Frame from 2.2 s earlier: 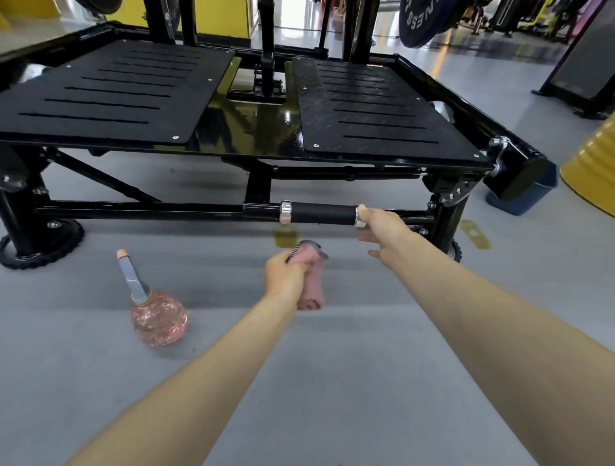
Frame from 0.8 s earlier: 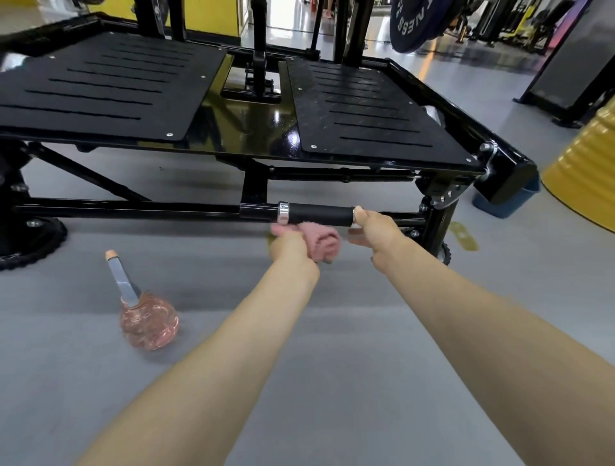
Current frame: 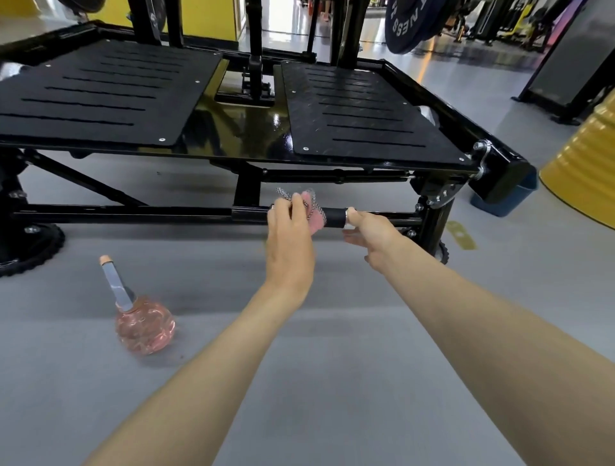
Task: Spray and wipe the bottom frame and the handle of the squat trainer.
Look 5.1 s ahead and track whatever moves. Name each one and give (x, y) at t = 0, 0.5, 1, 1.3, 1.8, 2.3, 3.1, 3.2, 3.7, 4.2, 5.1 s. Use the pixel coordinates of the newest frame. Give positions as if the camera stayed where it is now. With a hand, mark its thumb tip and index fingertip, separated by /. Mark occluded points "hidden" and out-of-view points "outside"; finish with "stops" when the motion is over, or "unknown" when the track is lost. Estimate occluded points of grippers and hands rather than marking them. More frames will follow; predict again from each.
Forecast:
pink towel: (308, 211) (366, 186) (324, 206) (335, 202) (309, 226) (289, 211) (251, 187) (249, 180) (264, 212) (222, 214) (248, 232)
left hand: (289, 237)/(291, 196) (351, 208)/(365, 192) (359, 219)/(352, 223) (355, 238)/(352, 239) (280, 233)/(307, 226) (268, 209)/(288, 217) (231, 187)/(257, 175) (229, 182)/(255, 169) (240, 215)/(274, 205) (224, 223)/(231, 200) (232, 214)/(250, 208)
right hand: (346, 211)/(341, 216) (387, 194)/(346, 216) (409, 204)/(377, 220) (401, 196)/(369, 214) (360, 205)/(353, 216) (308, 225)/(300, 208) (301, 226)/(289, 196) (303, 227)/(289, 197) (297, 234)/(291, 204) (295, 233)/(290, 206) (302, 232)/(288, 201)

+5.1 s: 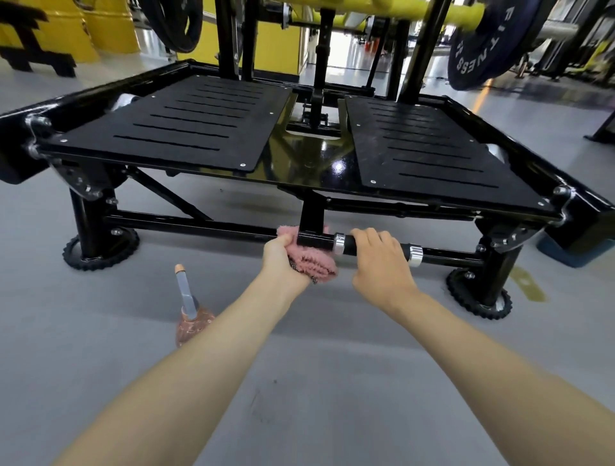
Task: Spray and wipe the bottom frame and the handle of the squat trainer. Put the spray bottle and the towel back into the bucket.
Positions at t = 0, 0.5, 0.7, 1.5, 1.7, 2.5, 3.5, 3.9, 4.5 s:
pink towel: (309, 258) (293, 217) (292, 224) (280, 201) (329, 222) (281, 250) (253, 350) (377, 454) hidden
clear pink spray bottle: (191, 318) (191, 318) (191, 318) (191, 318) (191, 318) (191, 318) (208, 316) (288, 344) hidden
left hand: (296, 238)/(316, 234) (293, 209)/(305, 214) (293, 214)/(306, 214) (277, 195)/(283, 210) (318, 218)/(332, 209) (282, 224)/(294, 230) (214, 292)/(217, 302) (295, 320)/(302, 325) unknown
right hand: (363, 263)/(351, 230) (367, 271)/(354, 233) (364, 270)/(353, 230) (360, 268)/(351, 236) (359, 271)/(352, 232) (268, 244)/(296, 213) (248, 341)/(248, 338) (383, 439)/(366, 424) unknown

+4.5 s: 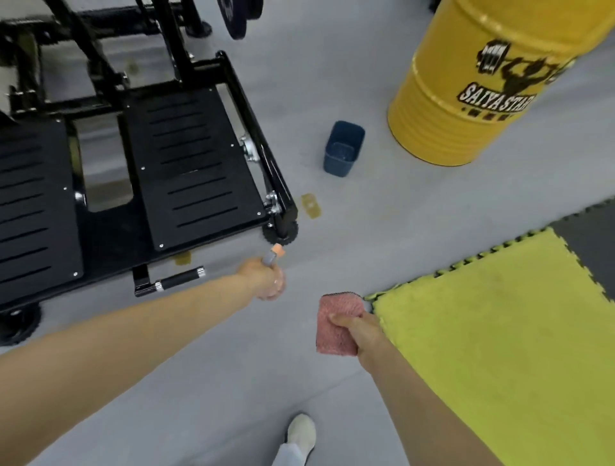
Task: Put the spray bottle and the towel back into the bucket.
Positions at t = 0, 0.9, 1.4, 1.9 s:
pink towel: (336, 324) (347, 170) (360, 139) (346, 131)
clear pink spray bottle: (272, 276) (326, 134) (326, 131) (325, 144)
left hand: (287, 280)/(285, 270) (329, 127)/(326, 133) (331, 127)/(328, 130) (326, 145)/(328, 139)
right hand: (325, 320)/(334, 314) (344, 162)/(350, 169) (361, 136)/(361, 138) (354, 143)/(355, 144)

